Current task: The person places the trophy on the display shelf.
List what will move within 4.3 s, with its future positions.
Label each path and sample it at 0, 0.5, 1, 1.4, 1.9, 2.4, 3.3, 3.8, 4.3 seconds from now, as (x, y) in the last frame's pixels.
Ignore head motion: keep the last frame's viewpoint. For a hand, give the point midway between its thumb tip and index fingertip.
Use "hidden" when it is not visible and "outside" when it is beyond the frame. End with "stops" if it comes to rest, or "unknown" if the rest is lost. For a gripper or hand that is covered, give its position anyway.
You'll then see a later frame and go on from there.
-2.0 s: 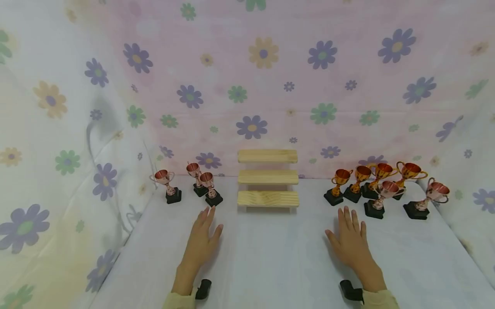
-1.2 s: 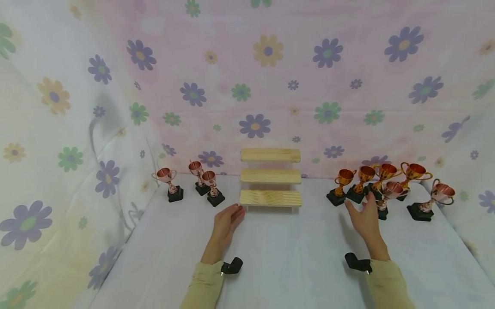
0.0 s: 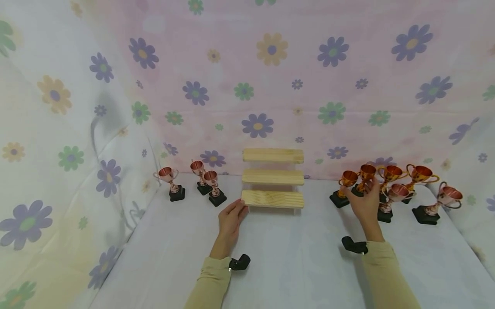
small gold trophy: (344, 188) (344, 188) (344, 188) (342, 188) (340, 191) (334, 198) (319, 191) (301, 167) (271, 139)
right hand: (353, 180) (351, 181) (346, 182) (343, 180) (339, 182) (331, 186) (315, 182) (297, 160) (266, 130)

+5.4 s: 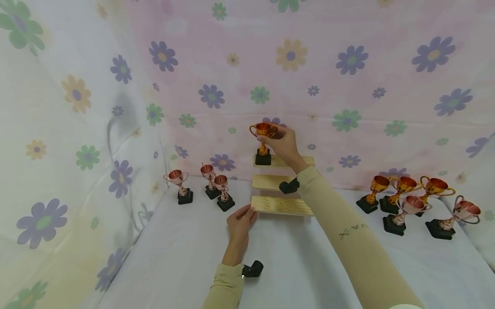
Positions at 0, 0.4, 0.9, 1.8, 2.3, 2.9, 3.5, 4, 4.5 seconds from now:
small rose-gold trophy: (404, 214) (404, 214) (404, 214) (404, 214) (404, 214) (404, 216) (404, 217) (387, 223) (356, 204)
right hand: (256, 133) (255, 135) (271, 142) (431, 197) (414, 200) (405, 202) (404, 206) (383, 220) (354, 200)

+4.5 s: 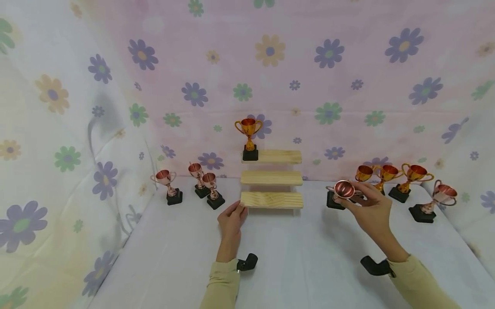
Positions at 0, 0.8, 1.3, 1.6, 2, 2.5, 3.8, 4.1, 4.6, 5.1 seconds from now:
small rose-gold trophy: (340, 194) (296, 145) (280, 134) (273, 138) (270, 140) stops
right hand: (338, 191) (294, 136) (277, 122) (270, 124) (265, 126) (264, 126) (375, 156) (377, 177) (358, 174) (355, 170)

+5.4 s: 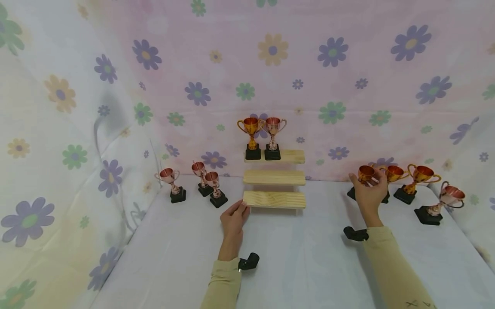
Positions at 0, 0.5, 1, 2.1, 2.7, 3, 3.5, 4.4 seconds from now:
small gold trophy: (361, 182) (350, 189) (335, 190) (312, 161) (302, 149) (300, 142) (297, 138) (295, 139)
right hand: (357, 170) (351, 178) (338, 177) (313, 148) (301, 136) (298, 128) (295, 123) (292, 124)

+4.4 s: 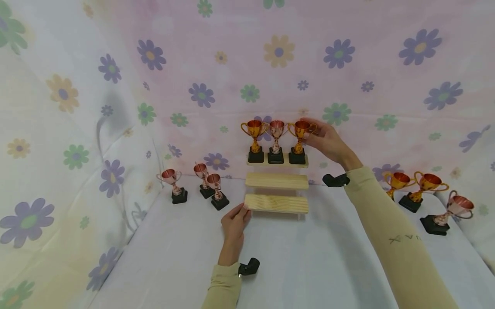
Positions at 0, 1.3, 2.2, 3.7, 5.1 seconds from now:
small gold trophy: (394, 187) (394, 187) (394, 187) (375, 196) (304, 172)
right hand: (297, 127) (382, 142) (400, 175) (371, 188) (303, 164)

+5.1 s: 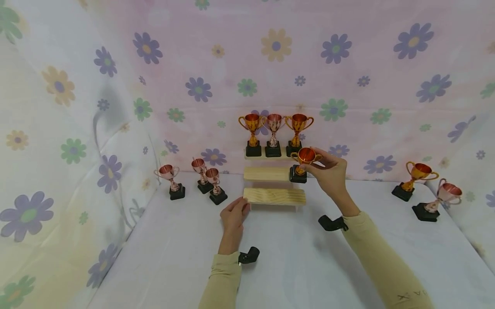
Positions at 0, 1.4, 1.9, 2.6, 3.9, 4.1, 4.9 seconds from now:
small gold trophy: (302, 165) (261, 160) (254, 159) stops
right hand: (301, 157) (255, 148) (248, 146) (266, 160) (454, 209) (454, 198) (434, 179)

